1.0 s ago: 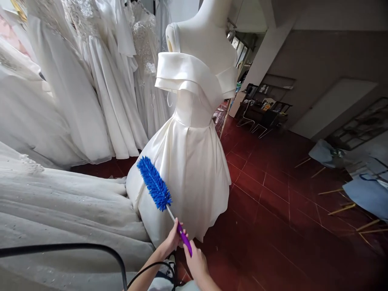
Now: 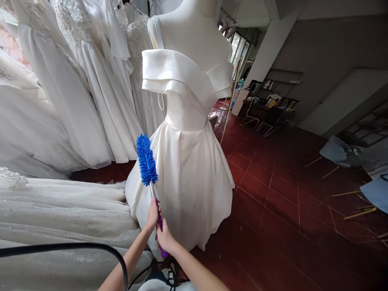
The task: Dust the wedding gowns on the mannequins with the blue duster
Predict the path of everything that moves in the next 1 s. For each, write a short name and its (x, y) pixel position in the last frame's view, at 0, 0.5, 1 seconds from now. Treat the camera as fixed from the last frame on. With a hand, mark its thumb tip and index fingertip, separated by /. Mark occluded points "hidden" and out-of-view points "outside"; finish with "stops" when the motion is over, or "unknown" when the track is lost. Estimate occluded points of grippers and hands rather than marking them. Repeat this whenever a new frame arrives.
blue duster with purple handle: (152, 186) (137, 196) (153, 198)
left hand: (155, 197)/(160, 203) (146, 209)/(151, 215) (164, 211)/(169, 217)

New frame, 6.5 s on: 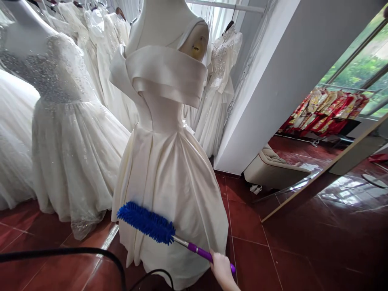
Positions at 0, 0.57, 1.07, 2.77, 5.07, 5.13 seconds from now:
blue duster with purple handle: (170, 235) (172, 197) (174, 240) (213, 238) (230, 182) (233, 176)
right hand: (214, 259)/(210, 250) (224, 239)/(223, 230) (221, 264)/(216, 261) (253, 235)/(249, 234) (238, 191)/(234, 201) (240, 187)/(234, 195)

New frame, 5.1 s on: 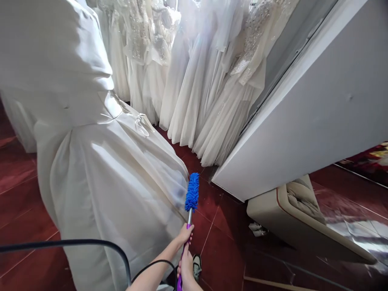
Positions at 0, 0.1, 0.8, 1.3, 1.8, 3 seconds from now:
blue duster with purple handle: (190, 217) (197, 210) (180, 171) (171, 122) (190, 159) (201, 175)
left hand: (200, 219)/(196, 221) (201, 215)/(198, 218) (187, 175)/(187, 178) (188, 135)/(186, 137) (200, 163)/(198, 166) (209, 185)/(208, 186)
right hand: (190, 239)/(178, 248) (193, 234)/(183, 239) (192, 187)/(189, 196) (194, 144)/(192, 145) (202, 170)/(200, 176) (208, 185)/(206, 192)

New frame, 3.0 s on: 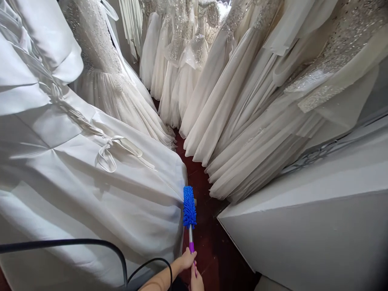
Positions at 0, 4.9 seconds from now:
blue duster with purple handle: (190, 226) outside
left hand: (197, 248)/(194, 249) outside
right hand: (190, 255)/(186, 262) outside

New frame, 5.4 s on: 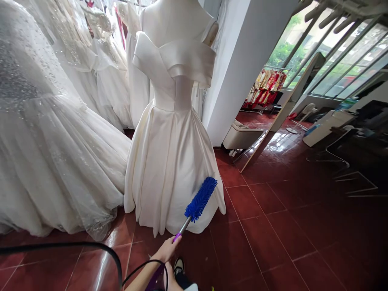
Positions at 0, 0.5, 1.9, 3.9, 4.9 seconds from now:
blue duster with purple handle: (188, 220) (181, 193) (133, 192) (97, 158) (118, 147)
left hand: (182, 236)/(179, 246) (174, 231)/(176, 234) (141, 197)/(143, 203) (98, 163)/(98, 169) (121, 150)/(122, 156)

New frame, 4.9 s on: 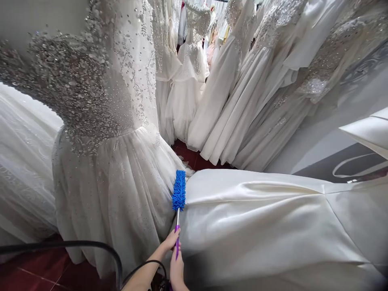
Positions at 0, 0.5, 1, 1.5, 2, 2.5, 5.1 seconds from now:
blue duster with purple handle: (178, 211) (173, 169) (177, 222) (130, 198) (97, 241) (33, 207) (35, 147)
left hand: (183, 222)/(182, 232) (175, 185)/(178, 192) (181, 228)/(179, 240) (127, 265)/(122, 281) (112, 274)/(113, 282) (76, 222)/(84, 230) (10, 157)/(24, 167)
right hand: (176, 244)/(171, 247) (176, 209)/(172, 209) (174, 263)/(165, 265) outside/(128, 284) outside (88, 260)/(100, 248) outside

